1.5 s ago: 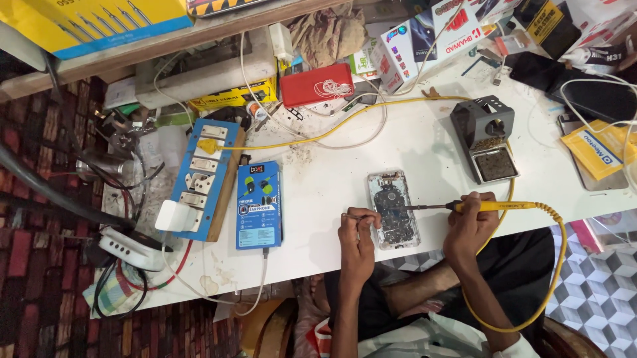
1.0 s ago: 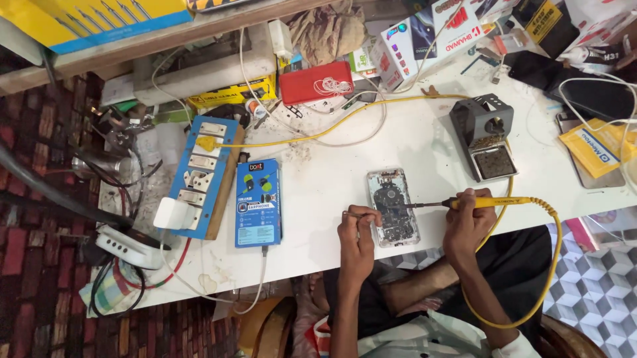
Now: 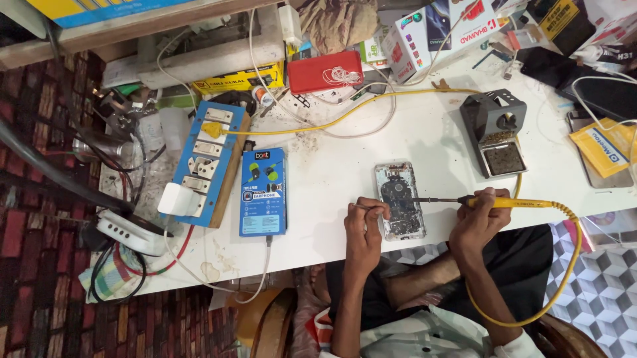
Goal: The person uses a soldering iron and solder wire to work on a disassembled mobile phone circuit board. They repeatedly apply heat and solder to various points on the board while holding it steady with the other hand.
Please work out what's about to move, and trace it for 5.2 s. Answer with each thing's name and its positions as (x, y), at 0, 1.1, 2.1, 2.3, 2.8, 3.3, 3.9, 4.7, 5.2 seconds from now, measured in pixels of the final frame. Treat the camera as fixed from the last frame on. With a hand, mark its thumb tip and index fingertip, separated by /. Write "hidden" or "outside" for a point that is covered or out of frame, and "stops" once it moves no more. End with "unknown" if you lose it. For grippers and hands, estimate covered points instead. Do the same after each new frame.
right hand: (491, 191)/(480, 199) (487, 189)/(480, 196) (481, 188)/(471, 194) (482, 189)/(473, 196) (483, 188)/(473, 195) (480, 185)/(470, 192) (481, 187)/(470, 195) (488, 192)/(482, 199) (481, 191)/(471, 198)

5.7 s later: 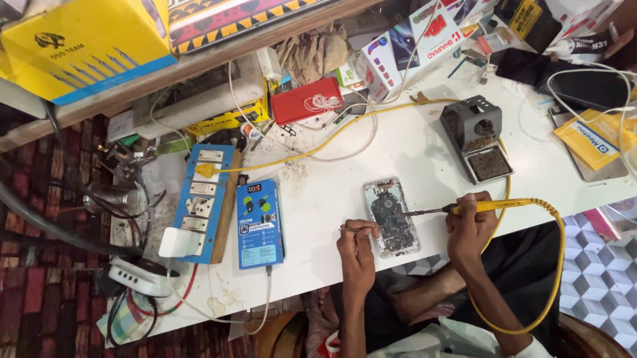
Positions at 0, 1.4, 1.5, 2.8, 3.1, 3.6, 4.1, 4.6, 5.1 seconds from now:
yellow soldering iron: (479, 206) (474, 209) (474, 209) (475, 211) (472, 208) (472, 207) (471, 212) stops
right hand: (471, 195)/(462, 205) (466, 200)/(458, 207) (466, 199)/(458, 207) (467, 199)/(456, 207) (462, 197)/(453, 205) (462, 196)/(452, 204) (460, 201)/(451, 209) stops

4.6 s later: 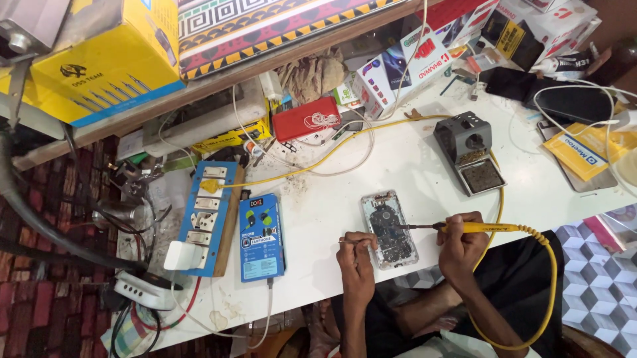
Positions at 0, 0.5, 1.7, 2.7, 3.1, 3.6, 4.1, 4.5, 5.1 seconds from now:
yellow soldering iron: (469, 228) (468, 230) (470, 232) (470, 234) (470, 230) (469, 229) (471, 229) (477, 222) (466, 242)
right hand: (457, 217)/(446, 228) (457, 219)/(449, 225) (461, 220)/(454, 227) (460, 221)/(453, 229) (458, 217)/(451, 226) (457, 217)/(446, 227) (458, 219)/(450, 225) (465, 211)/(460, 217) (450, 234)/(453, 233)

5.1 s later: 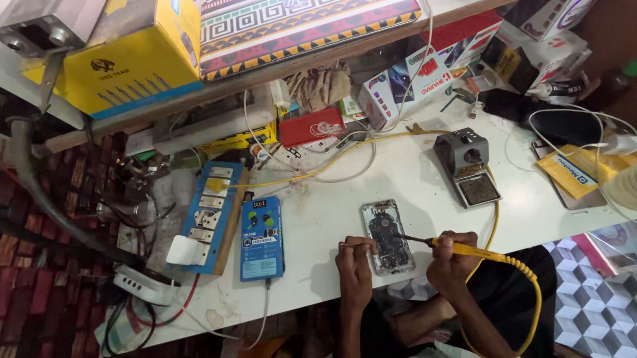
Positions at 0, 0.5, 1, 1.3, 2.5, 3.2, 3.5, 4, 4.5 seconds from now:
yellow soldering iron: (461, 249) (458, 248) (459, 251) (460, 252) (460, 254) (467, 233) (463, 220) (461, 218) (459, 216)
right hand: (446, 240)/(448, 240) (442, 239)/(445, 240) (445, 242)/(446, 243) (445, 242)/(447, 244) (448, 243)/(448, 246) (456, 222)/(452, 225) (452, 209)/(446, 221) (450, 207)/(442, 218) (447, 206)/(440, 217)

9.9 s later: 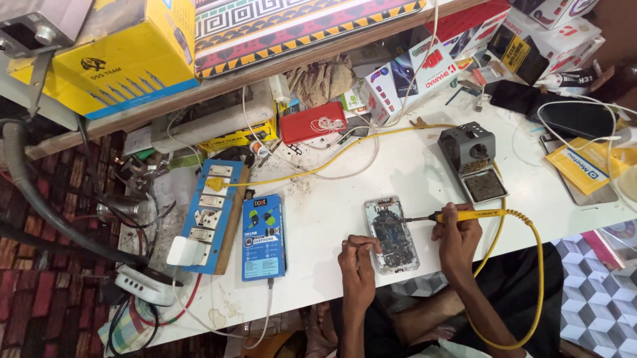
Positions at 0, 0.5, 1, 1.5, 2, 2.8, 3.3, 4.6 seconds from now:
yellow soldering iron: (465, 215) (463, 215) (466, 217) (466, 217) (465, 217) (460, 232) (450, 252) (449, 262)
right hand: (451, 205)/(443, 215) (450, 206)/(442, 216) (454, 206)/(446, 217) (454, 207)/(447, 218) (450, 206)/(443, 217) (444, 220)/(441, 227) (429, 237)/(434, 240) (430, 246)/(437, 247)

